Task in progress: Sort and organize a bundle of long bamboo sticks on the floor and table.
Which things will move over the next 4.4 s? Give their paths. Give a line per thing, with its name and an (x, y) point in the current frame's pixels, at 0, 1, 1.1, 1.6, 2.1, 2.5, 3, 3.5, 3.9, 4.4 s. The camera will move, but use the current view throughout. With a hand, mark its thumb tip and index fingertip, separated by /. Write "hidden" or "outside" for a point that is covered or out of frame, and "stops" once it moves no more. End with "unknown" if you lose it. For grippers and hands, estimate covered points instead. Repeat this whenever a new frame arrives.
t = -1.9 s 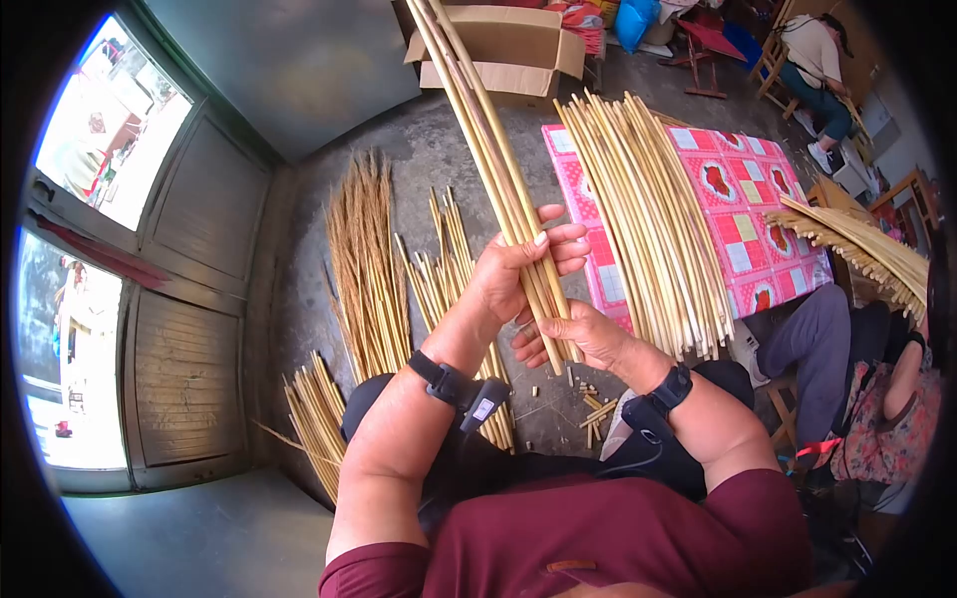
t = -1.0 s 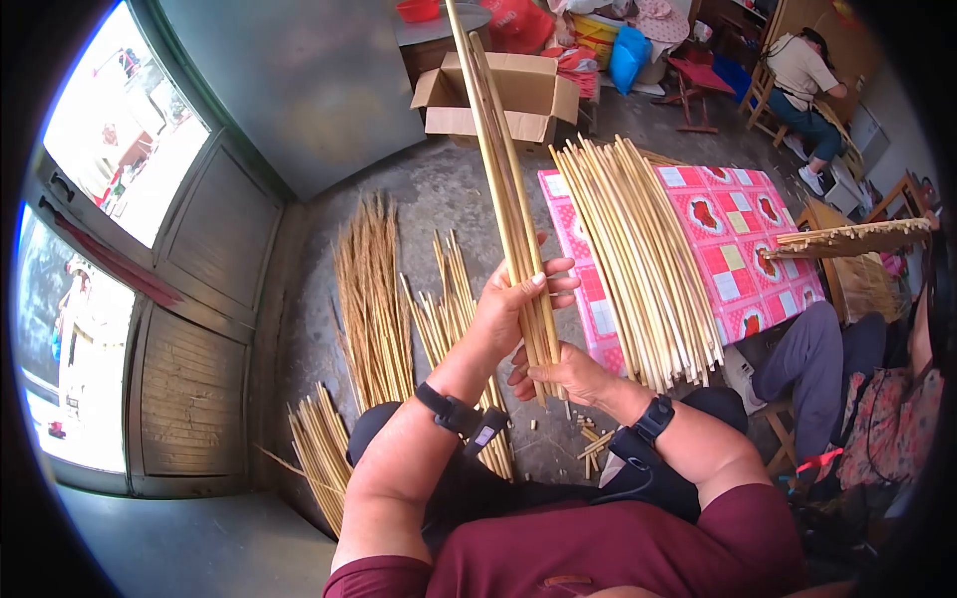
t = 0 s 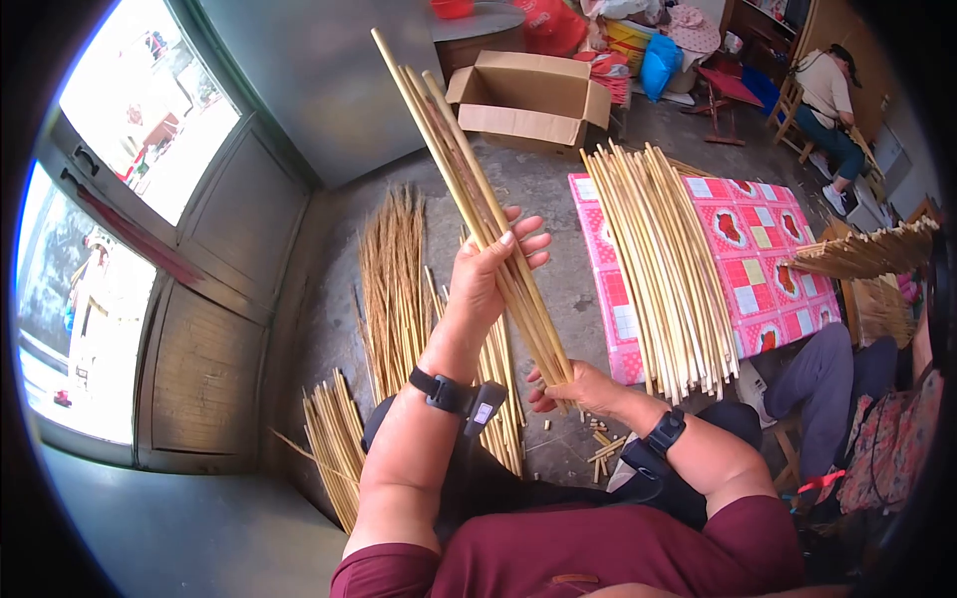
bundle of long bamboo sticks: (486, 221) (501, 248) (494, 253) (708, 232) (708, 274) hidden hidden hidden hidden hidden
left hand: (509, 234)/(513, 211) (525, 245)/(519, 214) (510, 235)/(504, 206) (519, 267)/(530, 262) (557, 286)/(564, 284) (554, 288)/(563, 285) (508, 304)/(512, 303) (477, 393)/(473, 391) (482, 407)/(478, 405) (505, 404)/(495, 406)
right hand: (544, 390)/(532, 380) (550, 397)/(532, 390) (562, 394)/(535, 366) (720, 321)/(727, 299) (704, 344)/(720, 313) (719, 320)/(729, 297) (783, 281)/(786, 265) (716, 294)/(710, 282) (692, 303)/(684, 297) (680, 315)/(670, 309)

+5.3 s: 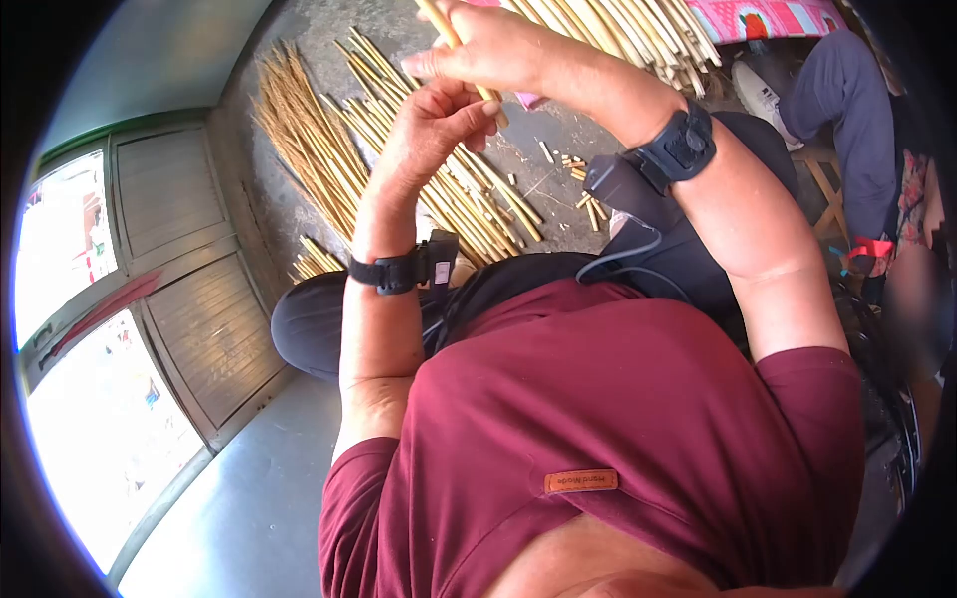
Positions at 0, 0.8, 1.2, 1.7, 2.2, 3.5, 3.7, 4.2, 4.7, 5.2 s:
small bunch of bamboo sticks: (446, 27) (563, 14) outside (423, 16) (569, 10) (443, 25) (534, 19) outside outside outside
left hand: (494, 103)/(496, 103) (510, 190)/(509, 179) (461, 137)/(459, 132) (389, 30)/(381, 11) (500, 181)/(502, 192) (385, 55)/(396, 64) (424, 125)/(424, 128) (471, 175)/(472, 183) (465, 167)/(469, 172) (449, 102)/(477, 101)
right hand: (425, 57)/(437, 39) outside outside (416, 62)/(411, 57) outside (430, 56)/(424, 49) outside outside outside (449, 23)/(438, 29)

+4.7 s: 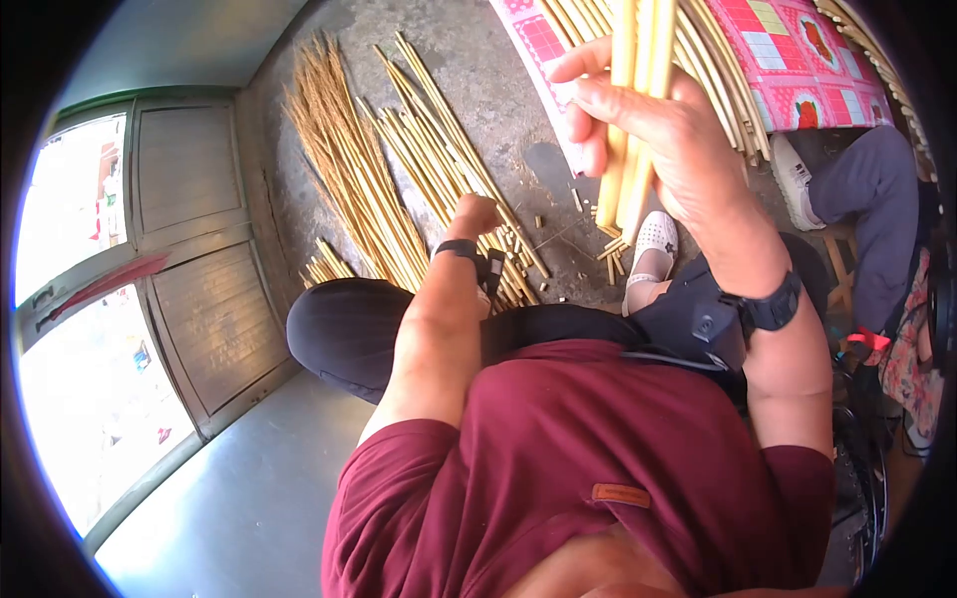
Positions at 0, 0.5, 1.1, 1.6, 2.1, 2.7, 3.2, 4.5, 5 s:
small bunch of bamboo sticks: (643, 52) (571, 39) outside hidden hidden hidden hidden hidden hidden
left hand: (494, 203)/(498, 208) (511, 182)/(537, 182) (549, 96)/(564, 89) (598, 94)/(579, 59) (576, 93)/(566, 66) (513, 112)/(508, 94) (331, 193)/(331, 166) (449, 155)/(459, 137) (229, 93)/(243, 67)
right hand: (581, 82)/(560, 79) (529, 98)/(510, 92) (639, 50)/outside (664, 51)/(666, 0) (748, 27)/outside (700, 5)/outside outside (812, 21)/outside (545, 297)/(537, 280)

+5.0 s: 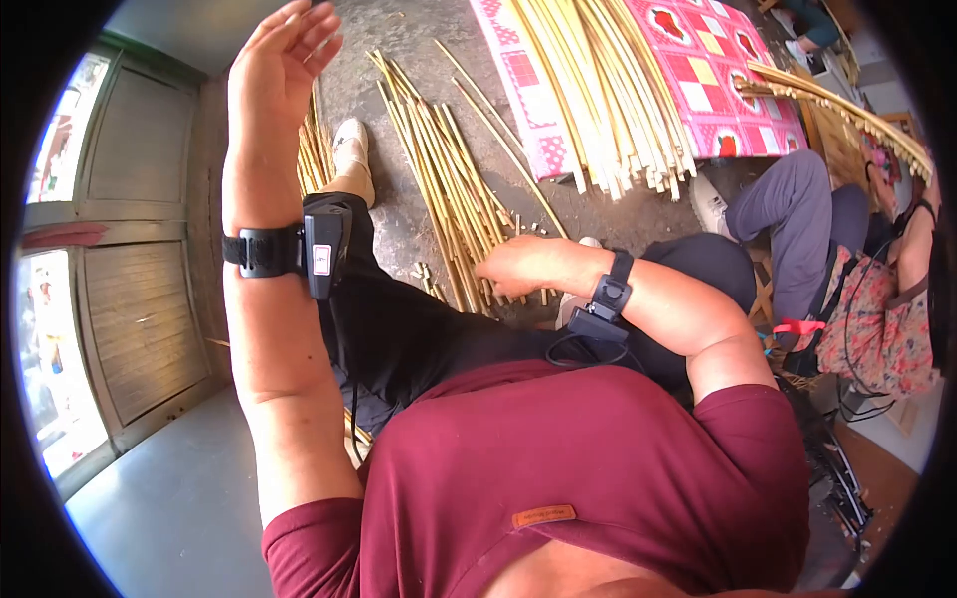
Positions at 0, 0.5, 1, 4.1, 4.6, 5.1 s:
handful of long bamboo sticks: (508, 152) (512, 149) (475, 130) hidden hidden hidden
left hand: (288, 19)/(307, 5) (285, 91)/(305, 81) (349, 83)/(349, 77) unknown
right hand: (503, 289)/(494, 276) (550, 224)/(563, 210) (489, 199)/(497, 198) unknown

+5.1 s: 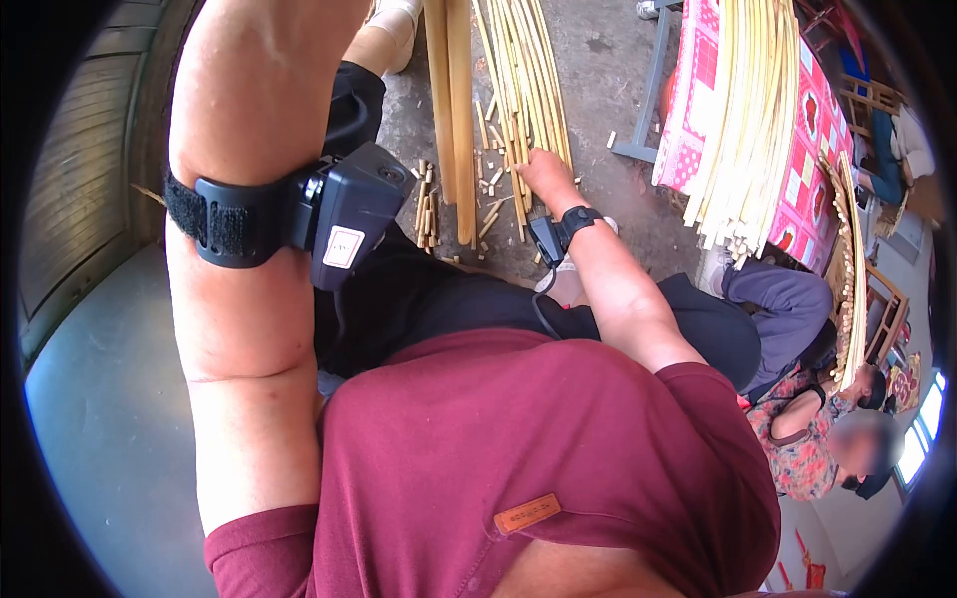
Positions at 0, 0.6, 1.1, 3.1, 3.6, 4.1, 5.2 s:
handful of long bamboo sticks: hidden (461, 34) (454, 9) (462, 15) outside outside outside

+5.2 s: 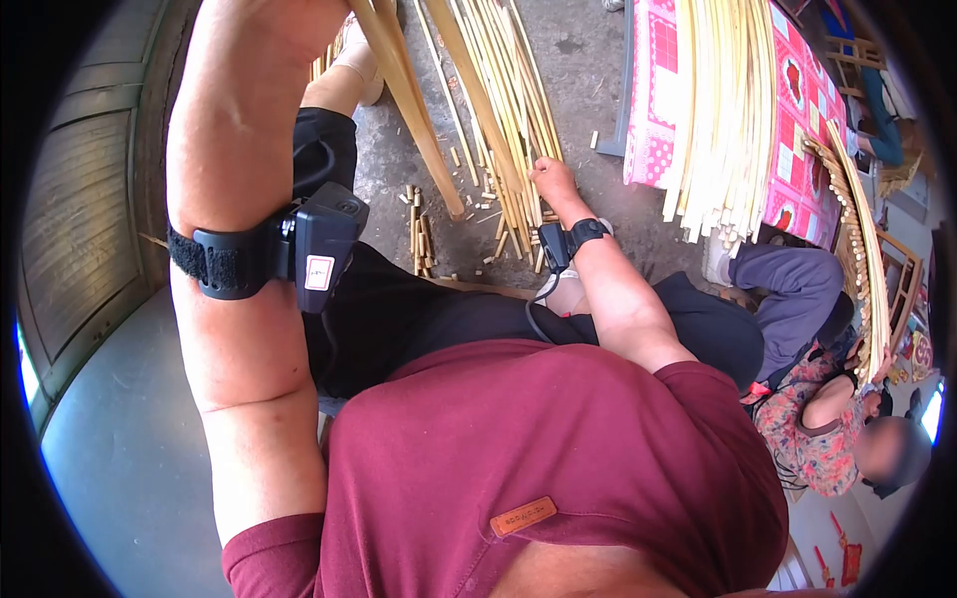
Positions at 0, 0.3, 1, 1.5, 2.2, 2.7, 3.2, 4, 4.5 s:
handful of long bamboo sticks: (401, 37) (427, 10) (471, 23) (405, 4) (413, 33) outside outside hidden (910, 240)
right hand: (528, 170)/(535, 170) (517, 112)/(505, 114) (529, 80)/(497, 81) (535, 105)/(456, 115) (535, 185)/(537, 183) (521, 196)/(531, 195) (528, 152)/(535, 159) (743, 326)/(679, 246) (821, 338)/(794, 302)

